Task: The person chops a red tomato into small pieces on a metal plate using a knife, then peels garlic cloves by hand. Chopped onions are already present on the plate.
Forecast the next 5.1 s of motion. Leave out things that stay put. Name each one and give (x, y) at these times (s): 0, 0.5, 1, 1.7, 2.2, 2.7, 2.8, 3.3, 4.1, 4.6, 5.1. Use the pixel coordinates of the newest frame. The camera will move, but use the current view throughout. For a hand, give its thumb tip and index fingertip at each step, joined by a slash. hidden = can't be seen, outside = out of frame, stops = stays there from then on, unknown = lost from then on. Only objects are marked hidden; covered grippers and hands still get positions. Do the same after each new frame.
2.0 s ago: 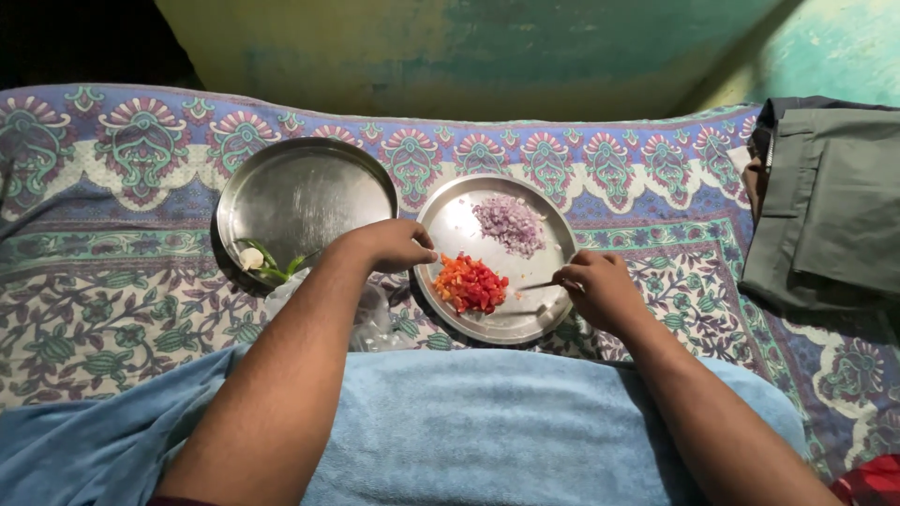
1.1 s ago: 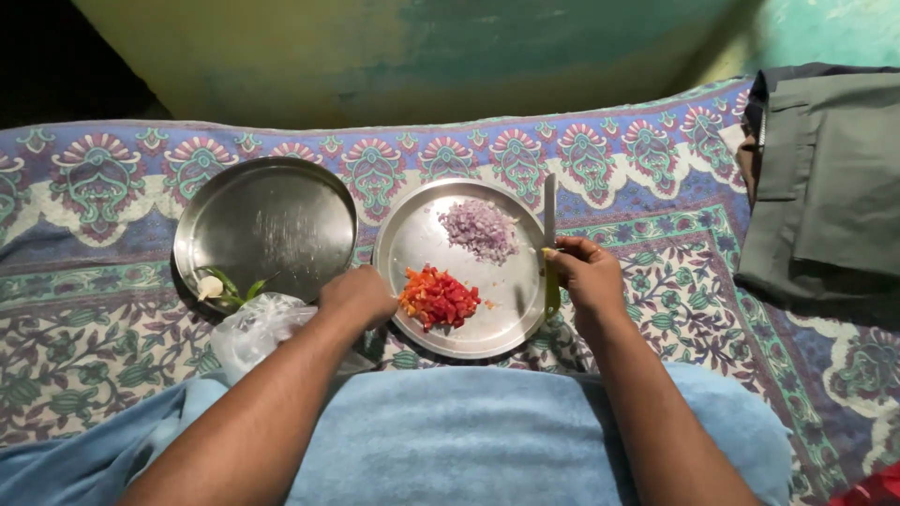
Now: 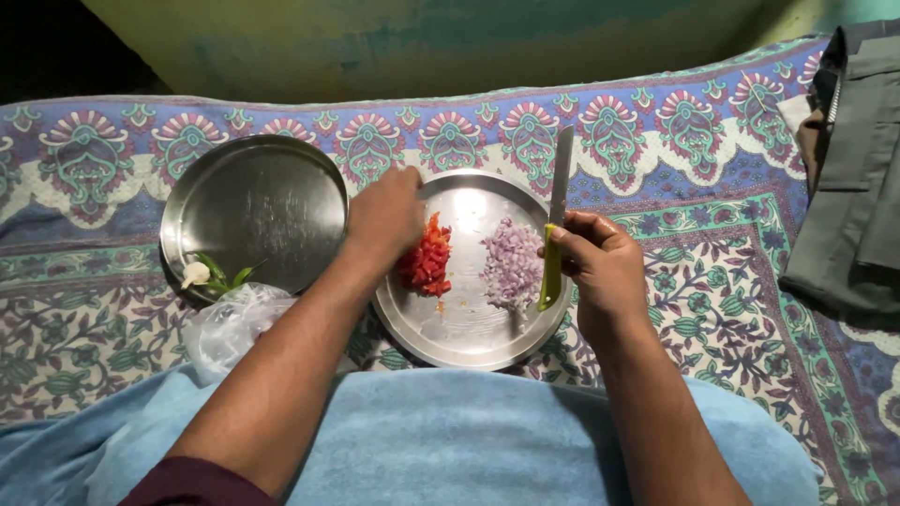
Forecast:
knife with green handle: (555, 219) (530, 265) (517, 313) (518, 337) (529, 276) (529, 272) (527, 274) (528, 280) (567, 288) (592, 280) (634, 269)
steel plate with chopped tomato and onion: (472, 270) (449, 297) (450, 303) (462, 276) (470, 312) stops
clear plastic bag of peels: (239, 332) (239, 332) (239, 332) (239, 332) (239, 332) (239, 332) (239, 332) (239, 332) (239, 332) (290, 380) (302, 386)
left hand: (417, 207)/(414, 191) (478, 411)/(468, 402) (478, 395)/(471, 387) (513, 370)/(474, 365) (398, 295)/(384, 294) (204, 280)/(187, 276) (208, 280)/(187, 276) (201, 257)/(178, 253) (301, 305)/(291, 308) (329, 315)/(308, 317) (361, 274)/(350, 285)
right hand: (554, 235)/(565, 218) (533, 258)/(539, 241) (518, 286)/(524, 271) (519, 296)/(526, 281) (537, 265)/(550, 241) (548, 270)/(546, 255) (546, 272)/(545, 256) (535, 272)/(538, 253) (566, 286)/(575, 289) (587, 290)/(599, 287) (611, 272)/(619, 267)

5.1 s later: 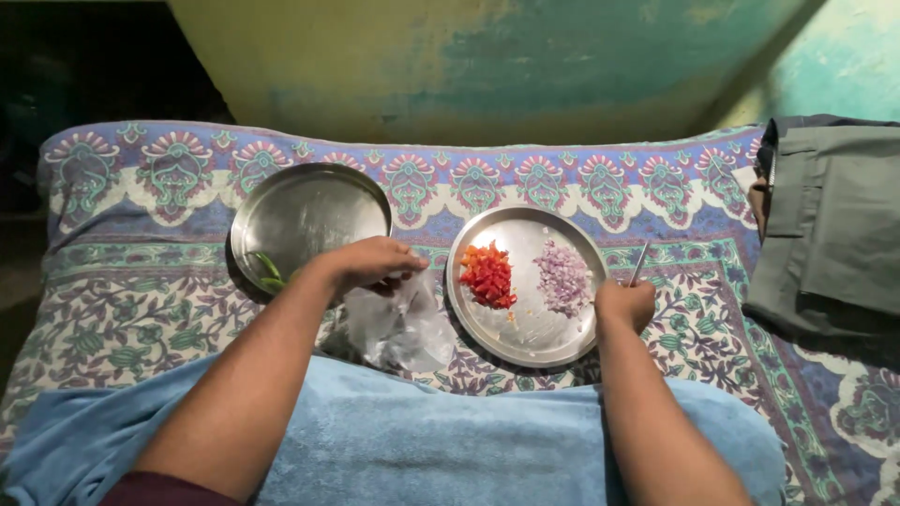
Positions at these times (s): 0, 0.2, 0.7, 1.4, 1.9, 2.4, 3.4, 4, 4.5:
knife with green handle: (636, 273) (577, 279) (539, 287) (520, 288) (538, 307) stops
garlic bulb: hidden hidden (369, 232) (373, 234) (388, 224) hidden hidden hidden hidden
clear plastic bag of peels: (399, 320) (421, 310) (395, 297) (402, 300) (417, 297) (454, 311) (441, 318) stops
light blue towel: (394, 439) (394, 439) (394, 439) (394, 439) (394, 439) (394, 439) (394, 439) (296, 449) (412, 395)
left hand: (422, 266)/(410, 276) (435, 272)/(422, 272) (402, 249)/(390, 244) (407, 254)/(399, 249) (419, 243)/(414, 233) (465, 306)/(475, 300) (151, 336)/(125, 321) (57, 423)/(67, 420) (376, 378)/(395, 352)
right hand: (614, 291)/(620, 288) (563, 283)/(568, 266) (553, 303)/(557, 292) (536, 283)/(545, 263) (532, 289)/(540, 267) (538, 284)/(543, 270) (567, 261)/(573, 248) (549, 266)/(549, 252) (392, 442)/(335, 414)

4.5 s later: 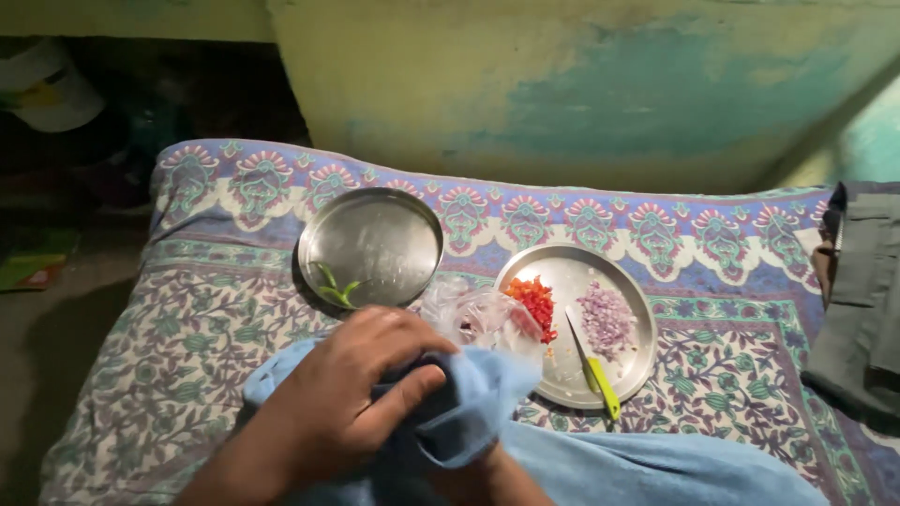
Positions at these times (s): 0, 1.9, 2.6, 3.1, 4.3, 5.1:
light blue towel: (450, 415) (372, 355) (315, 357) (265, 350) (293, 358) (306, 331)
left hand: (434, 383)/(451, 363) (358, 417)/(363, 338) (258, 314)/(264, 369) (242, 329)/(217, 302) (224, 351)/(322, 302) (248, 312)/(271, 321)
right hand: (432, 453)/(380, 420) (299, 395)/(287, 384) (286, 392)/(281, 402) (287, 440)/(276, 366) (401, 320)/(321, 322) (288, 417)/(302, 412)

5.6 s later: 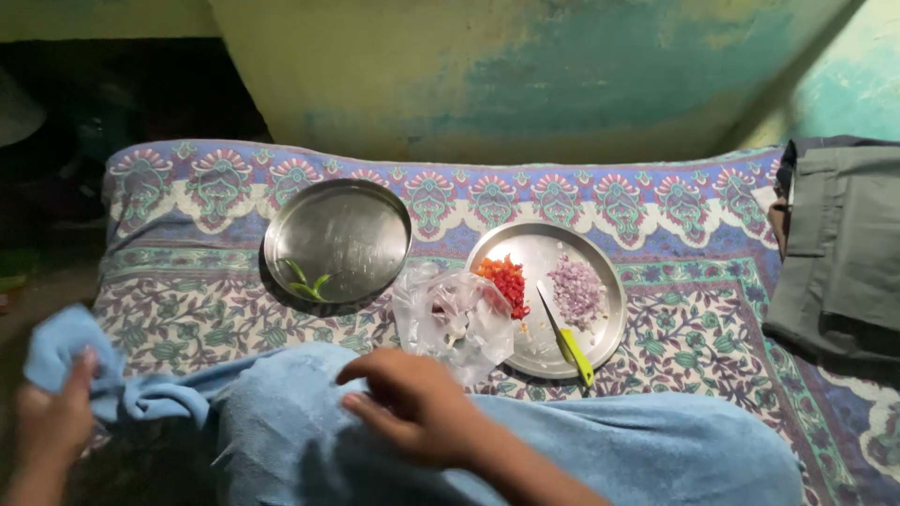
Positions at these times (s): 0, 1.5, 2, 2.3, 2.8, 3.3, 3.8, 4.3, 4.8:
garlic bulb: hidden (456, 327) (454, 330) (451, 326) (446, 320) (440, 313) (464, 307) stops
clear plastic bag of peels: (451, 320) (445, 302) (441, 314) (437, 310) (439, 312) (433, 317) stops
light blue towel: (281, 415) (410, 453) stops
left hand: (87, 371)/(86, 373) (448, 333)/(444, 317) (443, 325)/(442, 307) (439, 325)/(438, 318) (435, 319)/(433, 317) (435, 318)/(430, 316) (451, 318)/(454, 294) (455, 302)/(462, 286) (463, 315)/(460, 297)
right hand: (358, 403)/(348, 385) (489, 341)/(495, 334) (470, 373)/(470, 347) (462, 350)/(456, 329) (465, 323)/(459, 317) (444, 332)/(445, 311) (474, 305)/(475, 297) (469, 305)/(471, 298) (467, 311)/(468, 300)

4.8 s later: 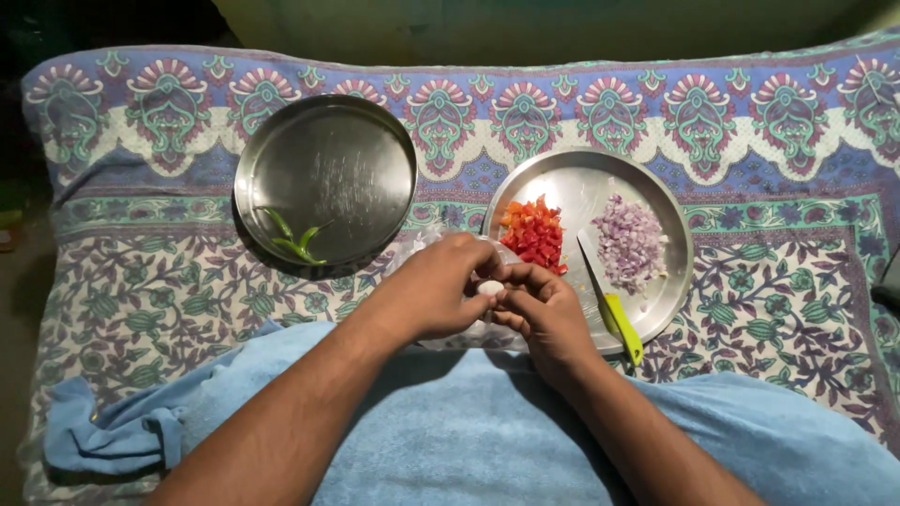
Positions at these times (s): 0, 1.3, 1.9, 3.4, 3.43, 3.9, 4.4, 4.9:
left hand: (491, 304)/(488, 277) (489, 298)/(492, 275) (489, 304)/(496, 280) (490, 312)/(490, 292) (490, 313)/(491, 293) (493, 311)/(493, 292) (491, 319)/(489, 295) (494, 319)/(497, 293)
right hand: (497, 293)/(499, 274) (496, 286)/(493, 276) (498, 289)/(493, 278) (495, 305)/(486, 297) (494, 305)/(485, 297) (498, 299)/(486, 295) (493, 298)/(485, 294) (499, 309)/(477, 298)

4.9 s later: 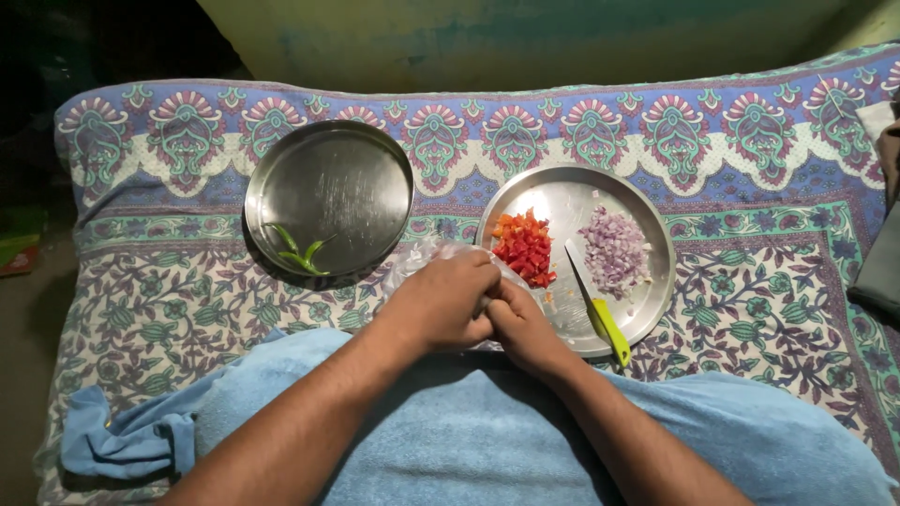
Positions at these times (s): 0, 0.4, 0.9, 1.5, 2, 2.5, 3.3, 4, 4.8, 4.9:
garlic bulb: (480, 289) (480, 283) hidden hidden (503, 274) (505, 277) (498, 279) (492, 280) (523, 289) (517, 289)
left hand: (485, 318)/(488, 294) (476, 298)/(480, 279) (485, 301)/(489, 272) (496, 290)/(498, 263) (497, 277)/(504, 262) (499, 285)/(500, 265) (496, 275)/(506, 263) (482, 263)/(495, 263) (464, 305)/(462, 295) (463, 310)/(463, 294)
right hand: (491, 310)/(470, 299) (499, 285)/(480, 274) (492, 299)/(472, 282) (498, 293)/(481, 273) (501, 279)/(490, 257) (500, 289)/(490, 254) (500, 278)/(487, 254) (507, 279)/(486, 267) (526, 267)/(512, 265) (520, 275)/(503, 262)

